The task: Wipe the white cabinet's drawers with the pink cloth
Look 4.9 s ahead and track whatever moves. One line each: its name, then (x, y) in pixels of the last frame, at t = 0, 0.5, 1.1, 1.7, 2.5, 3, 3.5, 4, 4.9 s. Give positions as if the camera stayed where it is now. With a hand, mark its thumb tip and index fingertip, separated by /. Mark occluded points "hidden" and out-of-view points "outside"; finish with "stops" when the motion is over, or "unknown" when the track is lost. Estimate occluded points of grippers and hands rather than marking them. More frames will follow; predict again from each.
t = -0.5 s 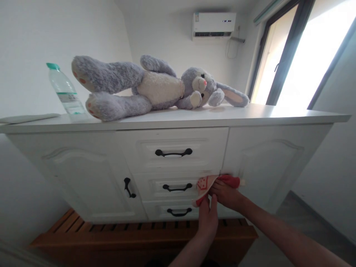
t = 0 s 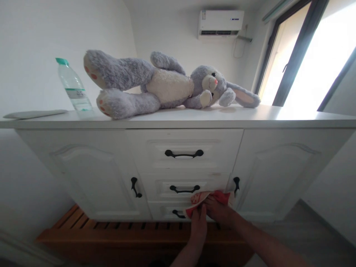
pink and white cloth: (207, 200) (163, 200) (166, 185) (204, 180) (176, 197) (167, 181) (197, 180) (186, 182) (186, 183)
left hand: (203, 205)/(200, 201) (157, 201)/(158, 200) (159, 188)/(160, 188) (213, 193)/(207, 183) (177, 206)/(176, 197) (168, 195)/(169, 187) (202, 197)/(196, 184) (189, 198)/(183, 186) (189, 198)/(184, 187)
right hand: (203, 209)/(193, 202) (158, 210)/(151, 203) (159, 198)/(152, 190) (209, 193)/(201, 186) (179, 206)/(171, 199) (167, 197)/(159, 189) (198, 195)/(188, 185) (182, 198)/(174, 189) (183, 197)/(175, 188)

